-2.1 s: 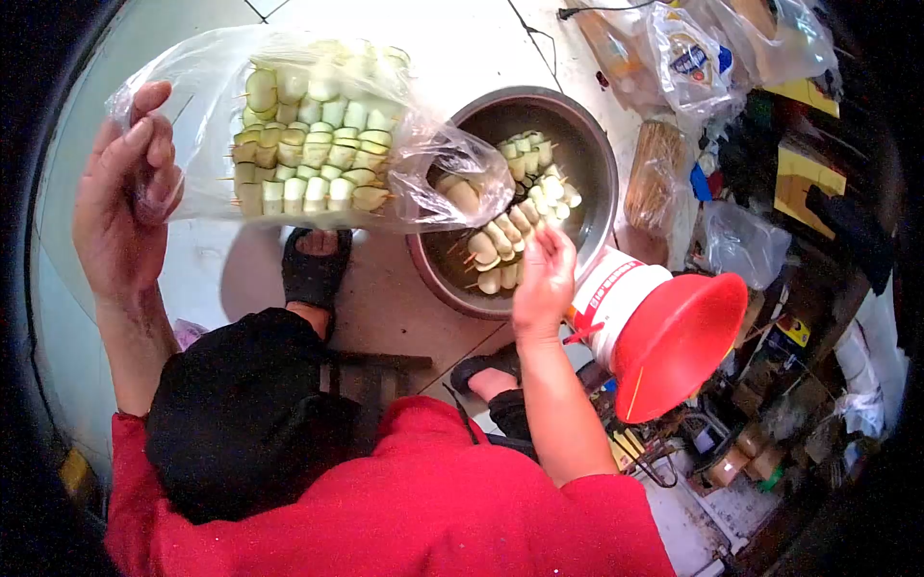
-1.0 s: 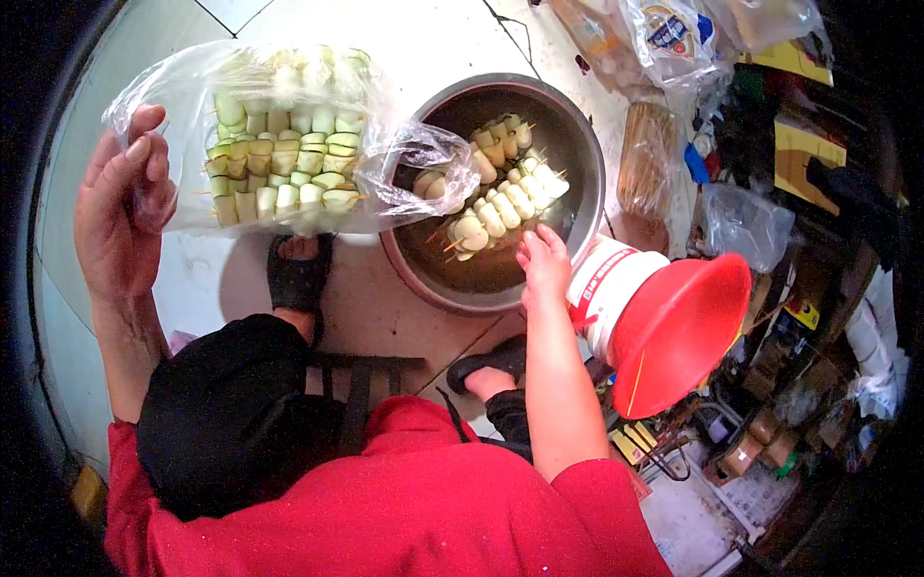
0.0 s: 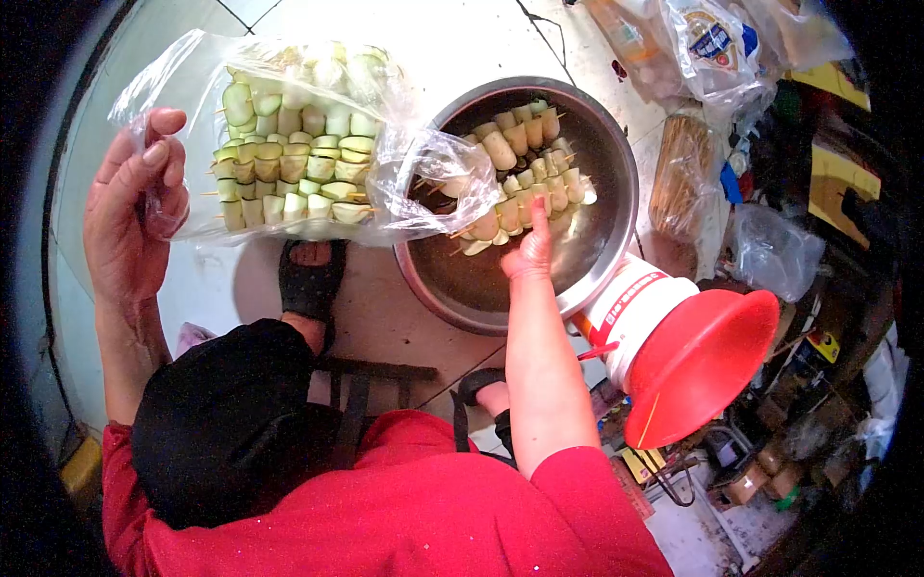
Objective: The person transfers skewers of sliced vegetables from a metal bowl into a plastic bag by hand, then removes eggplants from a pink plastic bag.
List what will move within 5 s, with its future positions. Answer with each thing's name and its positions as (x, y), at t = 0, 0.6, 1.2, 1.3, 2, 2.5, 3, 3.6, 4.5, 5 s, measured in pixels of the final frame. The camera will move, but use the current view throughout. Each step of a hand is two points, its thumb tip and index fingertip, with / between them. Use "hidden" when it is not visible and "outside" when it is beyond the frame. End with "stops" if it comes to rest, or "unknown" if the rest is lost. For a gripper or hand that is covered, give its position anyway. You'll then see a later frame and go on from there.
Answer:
clear plastic bag of skewers: (297, 141) (301, 141) (296, 142) (290, 144) (259, 159) (251, 160) (231, 161) (139, 180) (129, 157) (143, 156)
bunch of sliced vegetable skewers: (525, 202) (521, 198) (522, 224) (525, 243) (511, 337) (510, 340) (520, 355) (293, 235) (198, 101) (189, 95)
left hand: (154, 145)/(181, 115) (164, 142)/(190, 115) (167, 145)/(193, 115) (163, 147)/(192, 118) (140, 159)/(174, 125) (137, 159)/(168, 122) (127, 181)/(138, 131) (84, 199)/(134, 75) (64, 166)/(111, 86) (81, 159)/(123, 83)
right hand: (539, 197)/(525, 187) (530, 193)/(512, 180) (544, 222)/(526, 207) (548, 238)/(530, 222) (528, 331)/(502, 320) (530, 333)/(505, 323) (548, 353)/(517, 340) (445, 329)/(389, 225) (293, 117)/(285, 52) (302, 93)/(294, 53)

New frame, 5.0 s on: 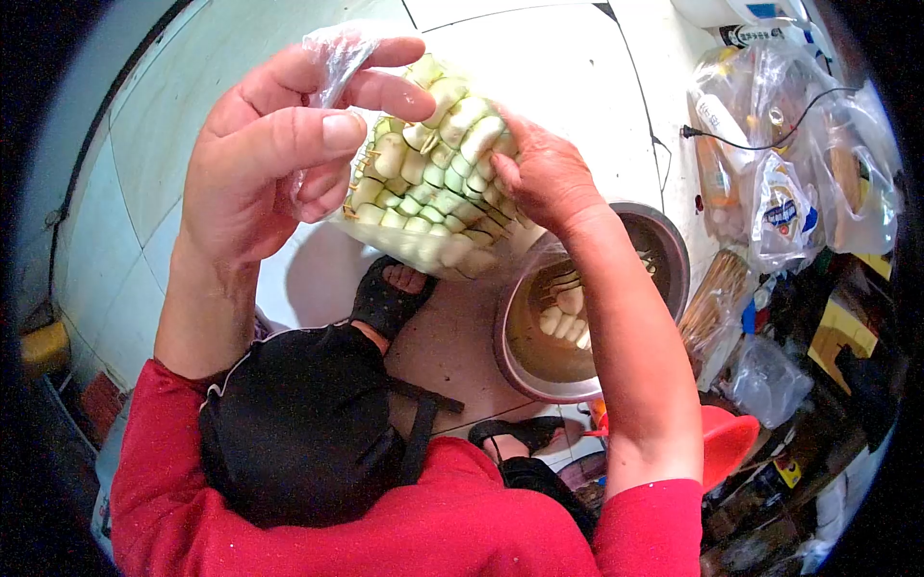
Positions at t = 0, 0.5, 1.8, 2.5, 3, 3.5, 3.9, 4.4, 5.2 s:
clear plastic bag of skewers: (430, 176) (440, 182) (437, 193) (437, 188) (429, 187) (411, 186) (406, 186) (466, 197) (516, 228)
bunch of sliced vegetable skewers: (465, 127) (487, 153) (488, 152) (483, 141) (472, 144) (456, 129) (467, 122) (479, 136) (479, 136)
bunch of sliced vegetable skewers: (567, 310) (567, 310) (567, 310) (567, 310) (567, 310) (567, 310) (567, 310) (567, 310) (592, 317)
left hand: (346, 115)/(395, 47) (298, 81)/(363, 39) (315, 100)/(386, 51) (335, 101)/(406, 54) (337, 98)/(401, 56) (313, 89)/(379, 47) (299, 91)/(367, 47) (305, 98)/(363, 54) (401, 130)/(435, 89)
right hand: (503, 157)/(503, 110) (569, 227)/(567, 170) (503, 218)/(540, 164) (497, 203)/(536, 158) (490, 200)/(516, 149) (489, 171)/(498, 116) (507, 179)/(510, 117) (613, 260)/(622, 236) (575, 341)/(575, 339)

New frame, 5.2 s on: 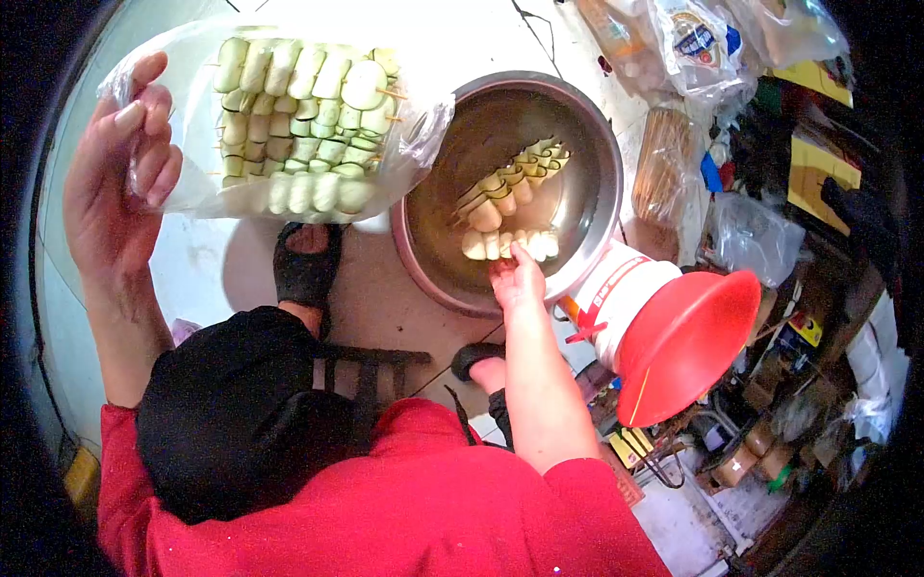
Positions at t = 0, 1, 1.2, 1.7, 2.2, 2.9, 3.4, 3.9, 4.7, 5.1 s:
clear plastic bag of skewers: (296, 127) (319, 107) (320, 108) (324, 105) (315, 105) (261, 122) (247, 124) (229, 131) (180, 135) (180, 138)
bunch of sliced vegetable skewers: (510, 209) (509, 157) (503, 152) (496, 142) (504, 156) (550, 197) (527, 202) (427, 14) (217, 185) (215, 196)
left hand: (131, 109)/(172, 61) (174, 82)/(210, 48) (175, 86)/(210, 47) (187, 79)/(221, 43) (184, 80)/(222, 46) (125, 160)/(138, 107) (106, 201)/(104, 138) (82, 208)/(99, 133) (77, 218)/(101, 131) (81, 216)/(104, 132)
right hand: (511, 243)/(513, 242) (521, 162)/(516, 153) (518, 155)/(508, 145) (500, 138)/(489, 133) (486, 178)/(519, 170) (547, 234)/(590, 204) (524, 238)/(569, 204) (441, 131)/(506, 61) (287, 195)/(275, 152) (288, 197)/(272, 161)

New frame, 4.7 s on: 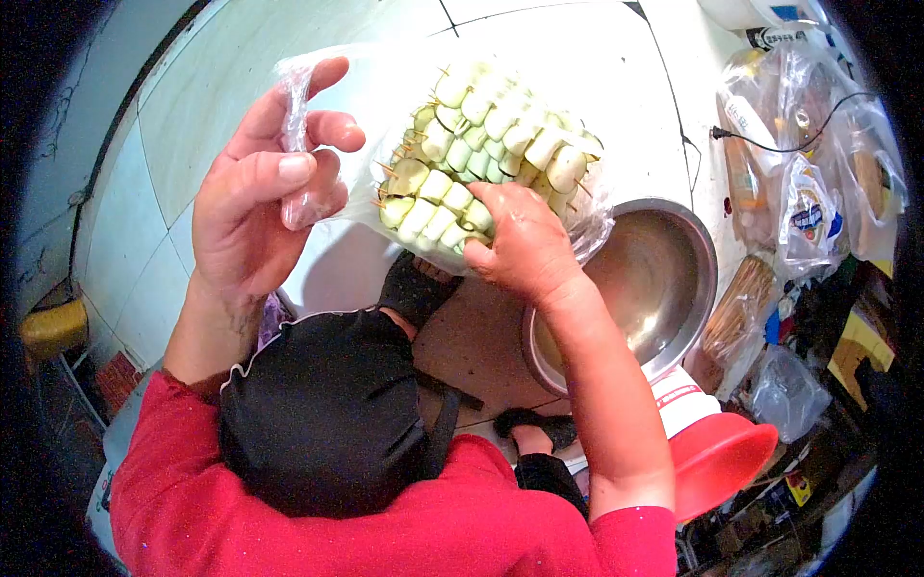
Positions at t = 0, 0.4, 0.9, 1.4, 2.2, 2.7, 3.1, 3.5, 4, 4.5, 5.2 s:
clear plastic bag of skewers: (469, 162) (469, 166) (470, 166) (464, 163) (472, 161) (469, 157) (487, 170) (483, 177) (484, 250) (454, 292) (417, 324)
bunch of sliced vegetable skewers: (440, 209) (436, 220) (437, 220) (457, 186) (469, 185) (464, 176) (482, 192) (482, 192) hidden hidden hidden
left hand: (295, 161)/(337, 69) (301, 162)/(343, 74) (310, 160)/(359, 81) (313, 155)/(359, 92) (309, 145)/(366, 85) (312, 147)/(363, 87) (318, 160)/(345, 100) (277, 119)/(315, 90) (200, 114)/(234, 79) (205, 184)/(232, 154) (491, 402)/(515, 370)
right hand: (475, 239)/(478, 192) (475, 241)/(475, 201) (478, 234)/(472, 207) (502, 174)/(500, 160) (485, 251)/(477, 237) (521, 193)/(513, 167) (555, 230)/(574, 196) (626, 259)/(631, 249) (633, 357)/(638, 343) (596, 369)/(593, 359) (463, 452)/(465, 354)

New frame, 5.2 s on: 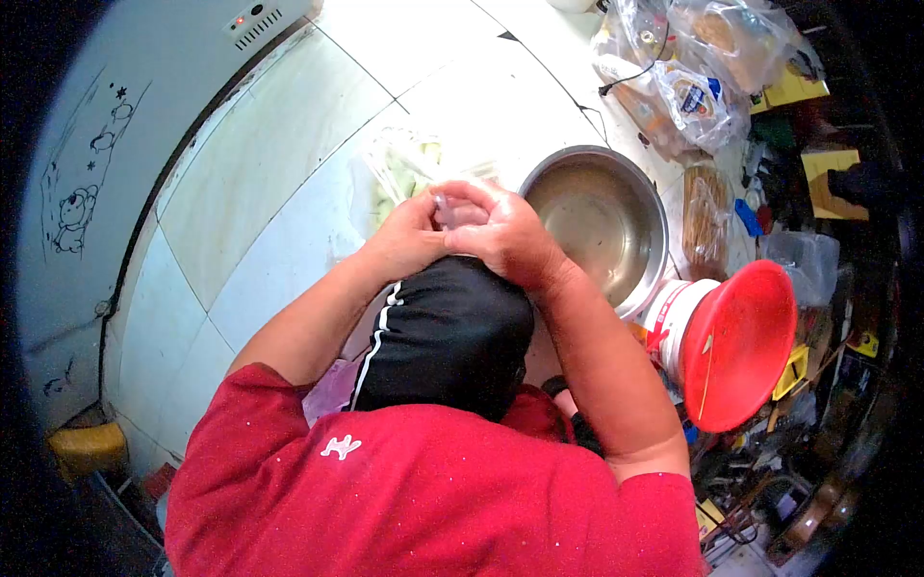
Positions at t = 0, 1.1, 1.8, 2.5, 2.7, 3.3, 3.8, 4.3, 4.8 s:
clear plastic bag of skewers: (411, 176) (374, 135) (407, 156) (422, 178) (422, 167) (414, 164) (421, 177) (420, 179) (412, 173)
left hand: (468, 229)/(475, 212) outside (393, 94)/(389, 101) (403, 198)/(405, 182) (409, 230)/(421, 205) (449, 205)/(449, 188) (427, 216)/(429, 208) (351, 223)/(346, 196) (282, 386)/(279, 388)
right hand: (451, 228)/(437, 186) (611, 432)/(621, 407) (596, 438)/(604, 414) (577, 416)/(584, 389) (586, 384)/(591, 361) (458, 204)/(461, 178) (503, 205)/(503, 201) (528, 252)/(531, 231) (538, 355)/(537, 332)

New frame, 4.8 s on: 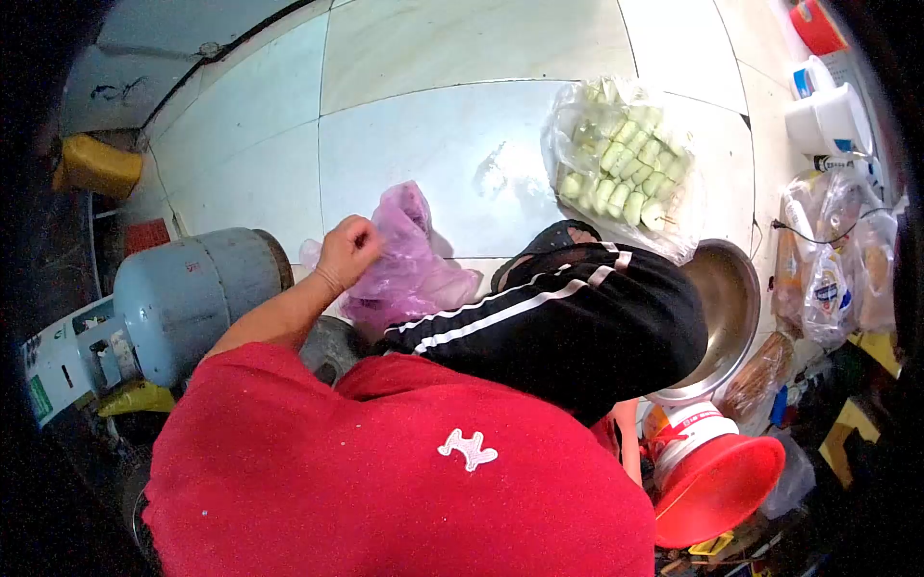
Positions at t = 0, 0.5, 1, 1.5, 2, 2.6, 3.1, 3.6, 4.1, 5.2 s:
pink plastic bag: (404, 267) (393, 267) (391, 258) (409, 260) (411, 262) (409, 258) (404, 261) (379, 253) (369, 272) (484, 320)
dark purple eggplant: hidden hidden hidden hidden hidden hidden (366, 272) (338, 261) (312, 249) (465, 329)
left hand: (377, 239)/(371, 240) (371, 269)/(372, 255) (375, 225)/(368, 223) (418, 289)/(415, 274) (375, 271)/(371, 258) (384, 243)/(378, 240) (377, 268)/(386, 232) (328, 262)/(344, 237) (273, 220)/(280, 203) (358, 246)/(390, 280)
right hand: (605, 381)/(616, 363) (608, 392)/(609, 371) (619, 404)/(616, 384) (664, 416)/(665, 395) (648, 409)/(649, 389) (620, 413)/(621, 397) (594, 393)/(598, 390) (593, 387)/(605, 376) (597, 388)/(609, 375) (573, 398)/(606, 358)

